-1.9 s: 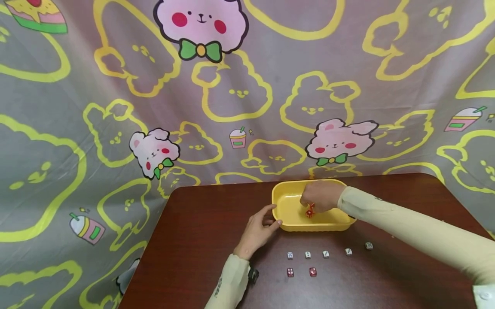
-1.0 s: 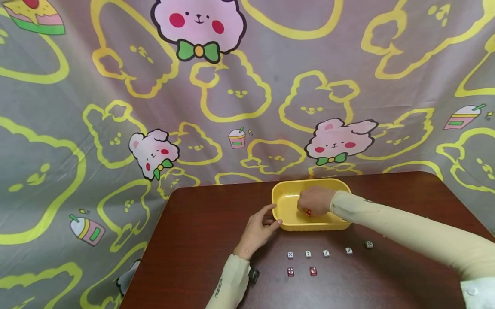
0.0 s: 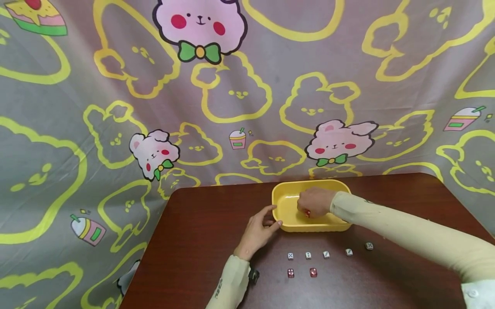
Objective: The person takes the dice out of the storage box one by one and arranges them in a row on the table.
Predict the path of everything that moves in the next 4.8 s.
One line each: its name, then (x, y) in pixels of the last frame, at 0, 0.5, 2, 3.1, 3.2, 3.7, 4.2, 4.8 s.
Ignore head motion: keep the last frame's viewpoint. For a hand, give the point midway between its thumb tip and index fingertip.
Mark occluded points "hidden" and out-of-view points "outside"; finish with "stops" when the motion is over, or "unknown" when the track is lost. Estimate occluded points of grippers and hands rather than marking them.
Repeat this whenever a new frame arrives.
red die: (307, 213) (308, 208) (316, 209) (322, 216) (322, 217) (325, 223) (328, 229) (330, 243)
right hand: (309, 214) (310, 211) (316, 212) (323, 219) (324, 221) (327, 227) (328, 234) (332, 245)

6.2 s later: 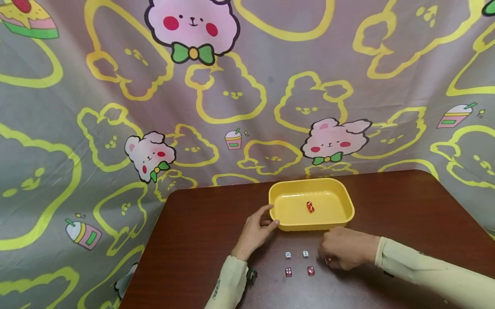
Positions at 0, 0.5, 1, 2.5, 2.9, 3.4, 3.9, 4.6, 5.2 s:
right hand: (332, 262) (332, 266) (332, 266) (330, 257) (326, 245) (321, 231) (319, 225) (318, 215) (317, 211)

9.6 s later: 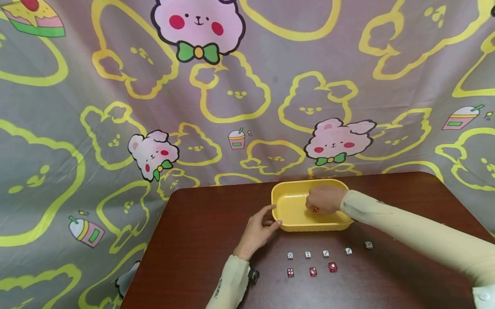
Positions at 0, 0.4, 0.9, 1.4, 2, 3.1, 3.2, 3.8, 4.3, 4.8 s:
red die: (316, 209) (317, 208) (319, 206) (322, 210) (326, 214) (334, 224) (335, 226) (340, 239) (345, 246) (349, 253)
right hand: (317, 211) (318, 211) (319, 210) (321, 214) (327, 217) (335, 231) (336, 232) (342, 244) (346, 251) (352, 258)

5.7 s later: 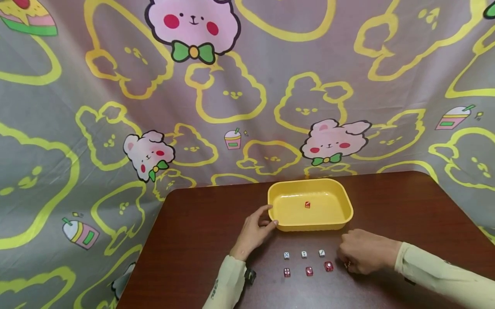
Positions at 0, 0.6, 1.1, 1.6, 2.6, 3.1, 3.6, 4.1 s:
right hand: (351, 267) (352, 267) (350, 265) (346, 265) (336, 242) (328, 229) (323, 218) (317, 208)

